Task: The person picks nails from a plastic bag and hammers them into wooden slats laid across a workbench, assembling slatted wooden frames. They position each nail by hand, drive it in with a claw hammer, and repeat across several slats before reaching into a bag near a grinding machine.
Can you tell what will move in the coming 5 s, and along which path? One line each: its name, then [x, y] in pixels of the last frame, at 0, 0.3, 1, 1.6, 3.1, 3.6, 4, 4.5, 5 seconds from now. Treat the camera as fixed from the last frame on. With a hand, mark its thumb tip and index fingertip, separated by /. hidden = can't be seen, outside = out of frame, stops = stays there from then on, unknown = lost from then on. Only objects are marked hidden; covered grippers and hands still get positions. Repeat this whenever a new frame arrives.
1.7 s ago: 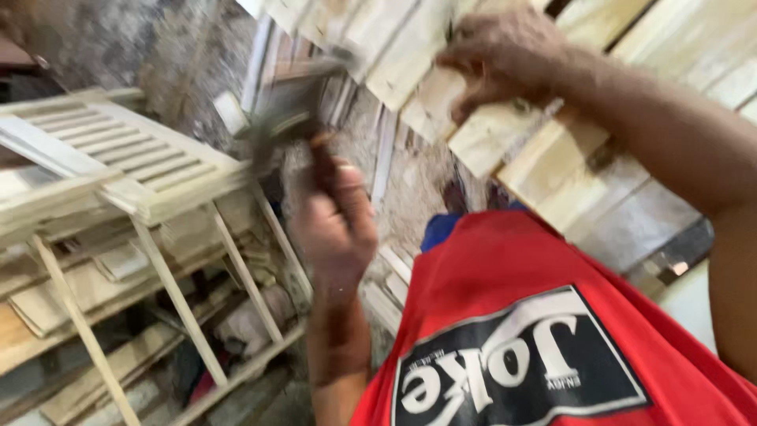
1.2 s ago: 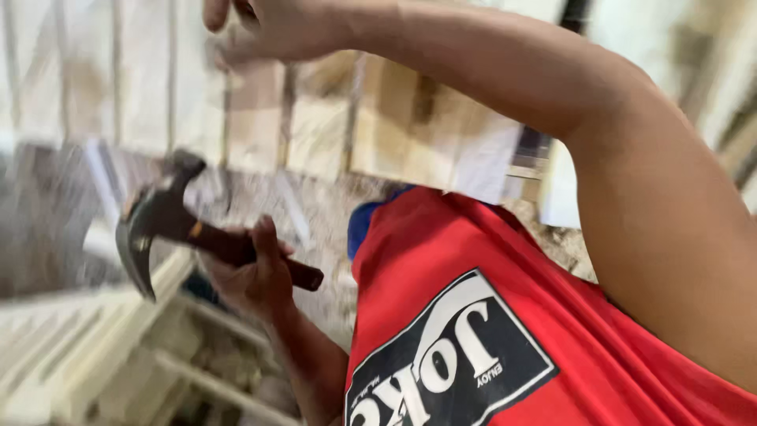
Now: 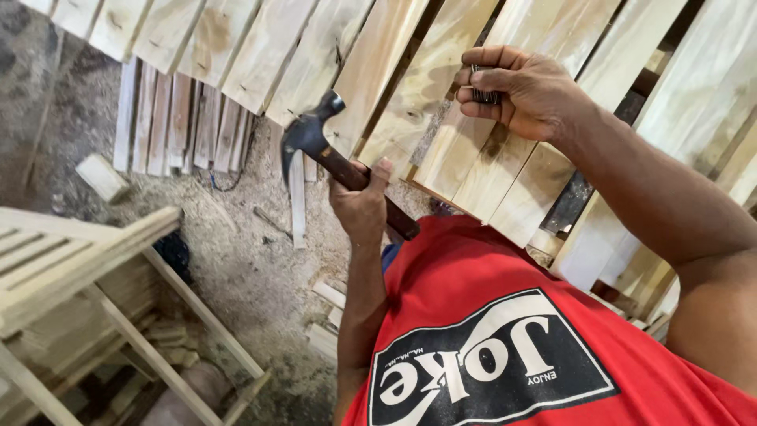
claw hammer: [331, 160] [333, 164] [329, 172] [323, 169] [330, 191] [315, 192] [322, 180] [345, 214] [333, 209]
bunch of nails: [484, 86] [463, 92] [409, 100] hidden hidden hidden hidden hidden hidden
yellowish wooden slat with a knot: [428, 80] [422, 81] [410, 85] [402, 74] [390, 82] [390, 82] [420, 51] [437, 80] [430, 81]
single steel nail: hidden hidden hidden hidden [349, 163] [317, 172] [287, 181] stops
left hand: [383, 159]/[363, 169] [383, 164]/[361, 171] [367, 167]/[355, 175] [361, 163]/[350, 173] [345, 215]/[326, 208] [340, 210]/[320, 207] [360, 178]/[341, 185] [386, 218]/[363, 218] [368, 216]/[348, 217]
right hand: [481, 73]/[471, 59] [457, 83]/[449, 70] [388, 119]/[392, 114] [383, 136]/[371, 126] [366, 153]/[362, 148] [367, 161]/[362, 152] [398, 187]/[368, 129] [425, 222]/[395, 167] [416, 220]/[383, 164]

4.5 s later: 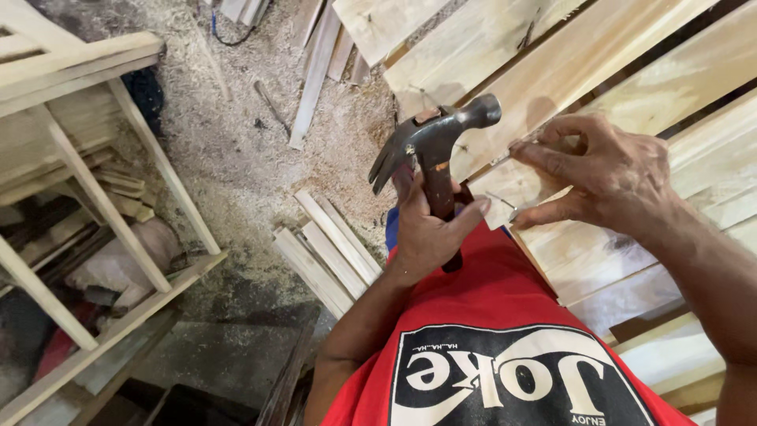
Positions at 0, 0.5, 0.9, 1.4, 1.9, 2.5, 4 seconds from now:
claw hammer: [436, 178] [430, 169] [428, 217] [434, 190] [406, 162] [549, 124] [370, 200]
yellowish wooden slat with a knot: [656, 95] [655, 98] [541, 161] stops
left hand: [484, 204]/[454, 190] [469, 196]/[441, 183] [431, 246]/[425, 223] [442, 230]/[421, 222] [414, 192]/[395, 181] [534, 176]/[522, 135] [396, 219]/[386, 213]
right hand: [525, 228]/[522, 156] [515, 221]/[511, 146] [487, 185]/[477, 108] [466, 161]/[465, 89] [471, 150]/[464, 76] [711, 64]/[721, 49] [666, 129]/[656, 147]

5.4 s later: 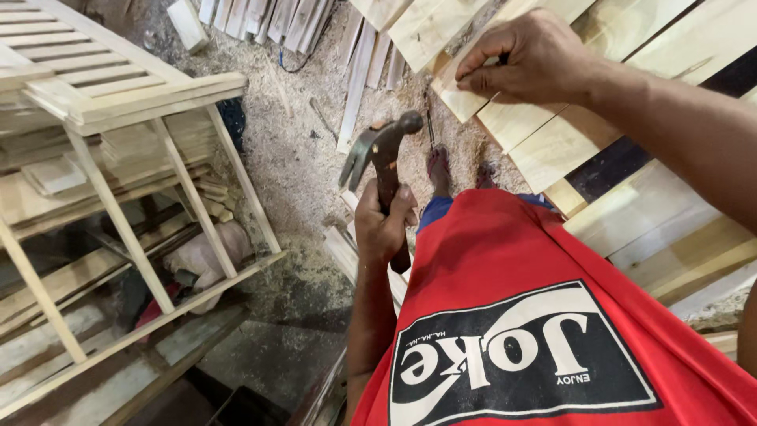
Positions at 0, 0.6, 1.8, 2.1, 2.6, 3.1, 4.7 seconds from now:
claw hammer: [387, 178] [399, 146] [414, 133] [412, 132] [413, 136] [389, 131] [397, 154]
pale wooden slat with a tan stripe: [526, 18] [526, 18] [555, 19] [558, 21] [564, 30] [576, 44] outside
single steel nail: [459, 83] [460, 91] [460, 134] [460, 134] [460, 134] [460, 134] hidden
left hand: [404, 188]/[402, 192] [416, 175]/[404, 155] [457, 139]/[434, 141] [451, 141]/[431, 144] [447, 148]/[430, 147] [412, 142]/[403, 138] [437, 174]/[416, 169]
right hand: [466, 88]/[468, 75] [465, 93]/[472, 80] [538, 140]/[536, 60] [528, 143]/[528, 65] [527, 157]/[525, 75] [532, 149]/[526, 68] [523, 70]/[534, 24]

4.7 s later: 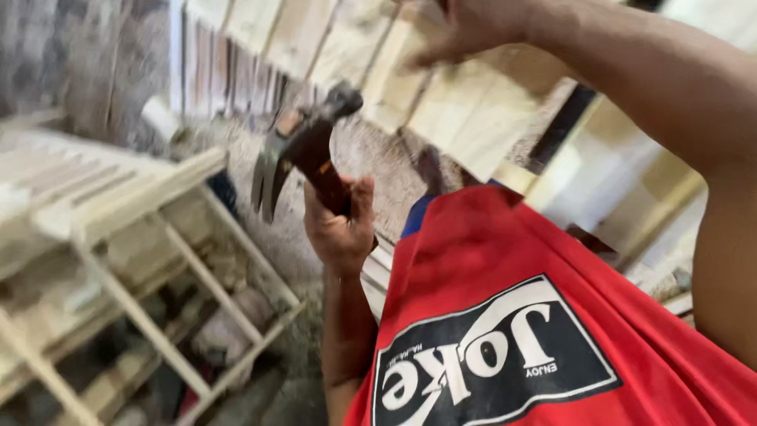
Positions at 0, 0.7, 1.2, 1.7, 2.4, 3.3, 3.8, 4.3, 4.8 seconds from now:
claw hammer: [323, 175] [416, 149] [431, 130] [428, 164] [396, 158] [453, 202] [470, 213] [473, 202] [444, 205]
bunch of nails: hidden hidden [660, 58] [622, 29] [581, 46] [628, 11] [631, 50] [621, 57] [607, 48]
left hand: [370, 182]/[348, 184] [450, 176]/[430, 164] [474, 147]/[447, 140] [464, 161]/[451, 170] [435, 158]/[419, 150] [498, 198]/[481, 200] [509, 216]/[492, 214] [509, 207]/[490, 205] [477, 202]/[455, 186]

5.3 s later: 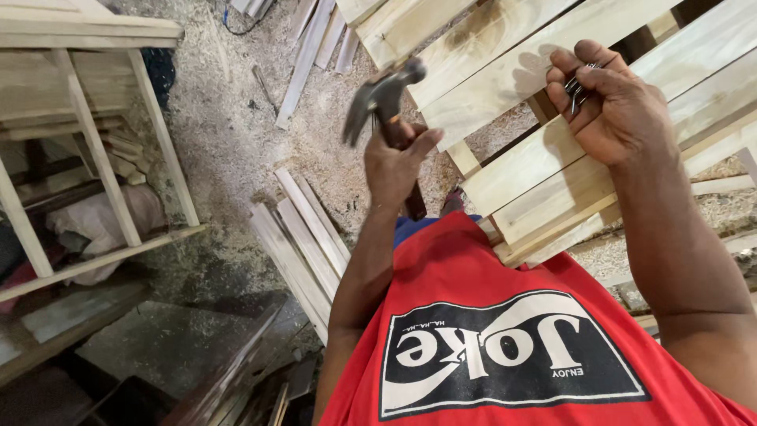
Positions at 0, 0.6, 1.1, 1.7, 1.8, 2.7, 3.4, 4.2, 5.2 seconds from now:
claw hammer: [395, 130] [403, 144] [378, 129] [369, 112] [363, 114] outside outside stops
bunch of nails: [577, 90] [575, 90] [553, 102] hidden hidden [662, 38] [635, 47] hidden hidden
pale wooden slat with a brown patch: [479, 41] [479, 41] [479, 41] [479, 41] [479, 41] [479, 41] [445, 7] [489, 17] [504, 23]
left hand: [434, 131]/[417, 141] [437, 146]/[418, 154] [418, 125]/[398, 139] [417, 112]/[397, 121] [412, 115]/[392, 121] outside [536, 23]/outside [509, 22]/outside [478, 83]/[448, 20]
right hand: [584, 69]/[584, 50] [577, 69]/[577, 54] [545, 68]/[555, 72] [496, 84]/[492, 73] [485, 71]/[483, 58] [632, 19]/[631, 31] [613, 32]/[619, 34] [561, 18]/[566, 19] [566, 26]/[578, 26]

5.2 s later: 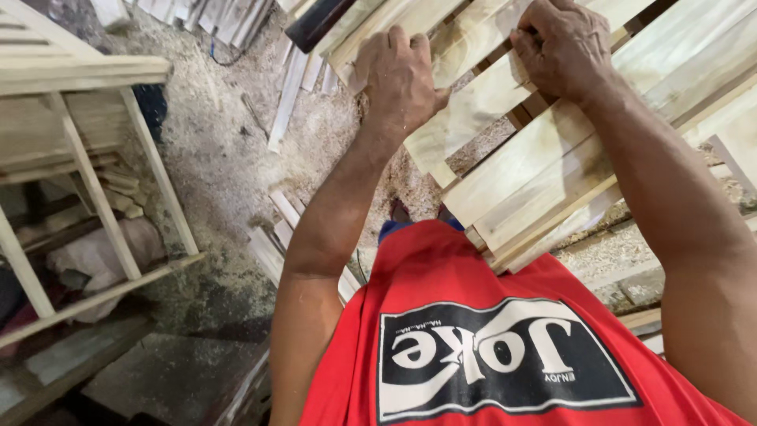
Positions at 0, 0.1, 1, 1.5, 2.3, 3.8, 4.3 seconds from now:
claw hammer: [328, 12] [328, 12] [328, 12] [328, 12] [328, 12] [306, 163] [326, 150]
bunch of nails: hidden hidden hidden [603, 14] [473, 72] hidden hidden
pale wooden slat with a brown patch: [467, 41] [469, 43] [454, 66] [476, 70] [506, 45] [475, 44] [475, 44]
single steel nail: hidden hidden hidden hidden [431, 77] [390, 114] [392, 115]
left hand: [449, 97]/[415, 43] [451, 96]/[416, 42] [378, 101]/[364, 100] [399, 125]/[390, 138] [406, 144]/[400, 150] [325, 189]/[326, 188] [345, 184]/[331, 172]
right hand: [524, 39]/[536, 38] [521, 39]/[531, 38] [518, 44]/[531, 39] [571, 22]/[570, 25] [438, 75]/[442, 68] [396, 115]/[393, 104] [399, 115]/[401, 108]

